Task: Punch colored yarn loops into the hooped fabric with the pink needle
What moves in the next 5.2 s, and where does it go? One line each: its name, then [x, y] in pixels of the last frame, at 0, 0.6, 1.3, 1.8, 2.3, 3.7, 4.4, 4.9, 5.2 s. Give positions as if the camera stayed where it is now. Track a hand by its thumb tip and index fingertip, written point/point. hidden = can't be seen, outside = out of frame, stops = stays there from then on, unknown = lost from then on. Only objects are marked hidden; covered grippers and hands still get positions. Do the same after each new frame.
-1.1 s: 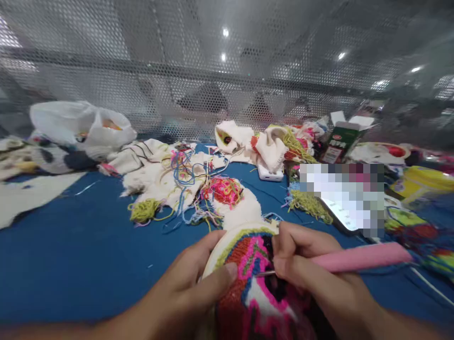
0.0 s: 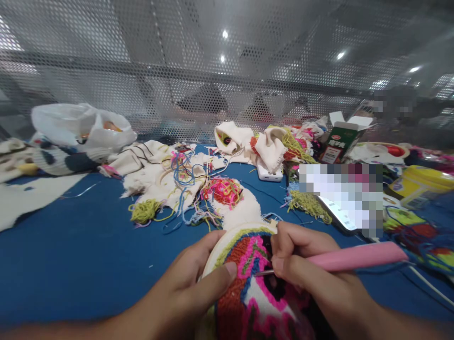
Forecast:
pink punch needle: [332, 261] [332, 253] [299, 312] [327, 251] [291, 310] [321, 253] [319, 297] [310, 291] [317, 271]
left hand: [245, 258]/[243, 232] [245, 254]/[245, 227] [236, 255]/[238, 229] [241, 252]/[241, 226] [241, 257]/[245, 231] stops
right hand: [271, 256]/[294, 280] [277, 251]/[298, 268] [251, 289]/[263, 303] [271, 252]/[292, 267] [248, 292]/[263, 304] [270, 258]/[287, 270] [251, 296]/[267, 299] [249, 294]/[270, 296] [255, 280]/[276, 287]

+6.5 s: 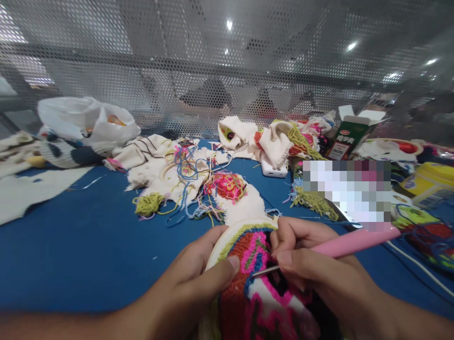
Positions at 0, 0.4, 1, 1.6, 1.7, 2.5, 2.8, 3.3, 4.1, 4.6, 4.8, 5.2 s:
pink punch needle: [328, 249] [328, 248] [326, 250] [331, 269] [341, 289] [353, 279] [355, 275] [328, 266] [323, 266] [316, 258] [309, 253] [323, 257]
embroidery hoop with fabric: [261, 291] [260, 291] [260, 291] [261, 293] [261, 295] [292, 327] [302, 334] [289, 318] [292, 328] [292, 332] [291, 326] [296, 331]
left hand: [248, 251]/[251, 224] [248, 250]/[251, 226] [248, 252]/[251, 225] [246, 254]/[246, 227] [244, 251]/[242, 225] [259, 305]/[262, 233] [267, 300]/[264, 235] [259, 277]/[239, 224] [262, 277]/[239, 226] [261, 292]/[242, 225] [260, 285]/[241, 222] [265, 290]/[242, 220]
right hand: [274, 255]/[290, 269] [276, 254]/[289, 266] [273, 255]/[290, 270] [264, 270]/[285, 286] [261, 285]/[287, 299] [276, 282]/[294, 290] [279, 268]/[300, 279] [266, 263]/[283, 274] [264, 269]/[280, 283] [258, 269]/[272, 277] [259, 267]/[278, 278] [260, 260]/[289, 278]

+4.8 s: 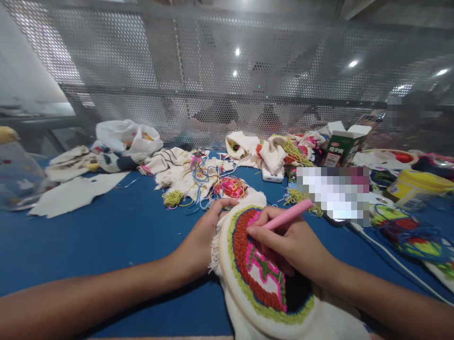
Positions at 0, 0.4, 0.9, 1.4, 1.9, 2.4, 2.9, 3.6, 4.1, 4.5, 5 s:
pink punch needle: [279, 220] [288, 222] [290, 223] [292, 223] [300, 221] [304, 221] [304, 221] [303, 220] [302, 221] [301, 218] [306, 218]
left hand: [249, 243]/[239, 207] [252, 242]/[240, 206] [250, 241]/[240, 204] [249, 240]/[240, 205] [251, 243]/[240, 207] [251, 241]/[239, 207] [252, 242]/[238, 208] [251, 244]/[236, 210] [245, 240]/[245, 216] [245, 250]/[248, 217] [248, 230]/[243, 215]
right hand: [248, 228]/[260, 237] [249, 224]/[268, 237] [252, 222]/[266, 237] [256, 219]/[271, 236] [265, 215]/[281, 234] [273, 210]/[289, 234] [272, 212]/[288, 235] [270, 211]/[285, 233] stops

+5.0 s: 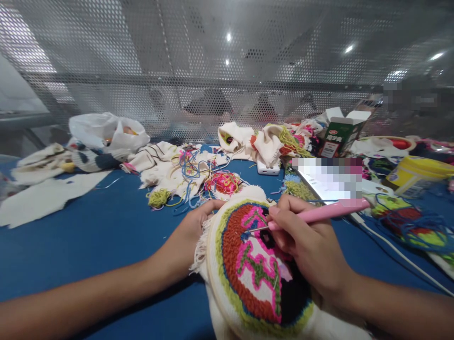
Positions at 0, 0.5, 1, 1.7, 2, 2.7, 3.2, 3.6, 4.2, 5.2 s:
pink punch needle: [307, 216] [309, 215] [309, 215] [305, 204] [303, 202] [293, 205] [293, 204] [295, 203] [300, 202] [329, 175]
blue yarn strand: [379, 215] [379, 215] [379, 215] [379, 215] [379, 215] [244, 228] [240, 220] [244, 208] [249, 202] [258, 192]
left hand: [241, 232]/[235, 213] [240, 237]/[234, 216] [243, 236]/[232, 215] [242, 240]/[237, 211] [241, 250]/[232, 205] [245, 236]/[242, 240] [244, 221]/[241, 229] [245, 206]/[242, 217] [250, 200]/[246, 208] [248, 206]/[245, 219]
right hand: [267, 206]/[284, 232] [268, 205]/[284, 231] [269, 206]/[284, 230] [277, 196]/[287, 216] [280, 194]/[289, 213] [270, 197]/[279, 215] [269, 194]/[279, 212] [273, 192]/[278, 211] [276, 190]/[281, 208] [306, 163]/[309, 177]

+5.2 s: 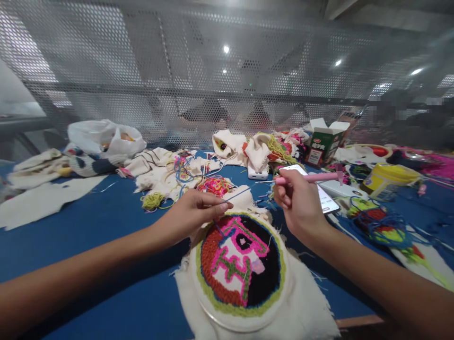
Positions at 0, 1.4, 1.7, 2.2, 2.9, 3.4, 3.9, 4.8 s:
pink punch needle: [299, 178] [257, 211] [265, 204] [263, 202] [259, 205] stops
blue yarn strand: [238, 194] [306, 167] [302, 180] [303, 192] [314, 192] [317, 197] [310, 191] [308, 190]
left hand: [232, 207]/[230, 219] [336, 139]/[344, 155] [321, 159]/[308, 171] [302, 189]/[309, 195] [321, 177]/[328, 176] [326, 187]/[337, 184] [316, 176]/[331, 173] [316, 173]/[327, 170]
right hand: [281, 169]/[283, 181] [234, 213]/[244, 224] [241, 201]/[249, 214] [241, 199]/[248, 213] [236, 207]/[248, 220] [230, 214]/[237, 220] [233, 214]/[246, 219] [236, 219]/[246, 221]

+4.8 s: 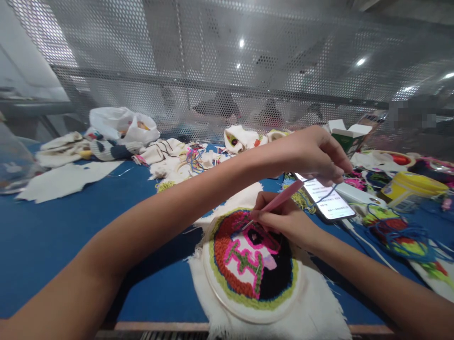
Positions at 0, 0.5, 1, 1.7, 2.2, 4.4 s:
pink punch needle: [273, 204] [273, 206] [272, 210] [276, 217] [276, 210] [274, 220]
blue yarn strand: [329, 193] [329, 193] [331, 198] [333, 218] stops
left hand: [341, 175]/[352, 174] [343, 174]/[355, 174] [353, 182]/[361, 181] [233, 219]/[233, 215] [232, 232]/[233, 211] unknown
right hand: [251, 215]/[261, 217] [249, 216]/[265, 223] [245, 221]/[263, 227] [245, 224]/[255, 228] [250, 212]/[263, 223] [239, 218]/[249, 229]

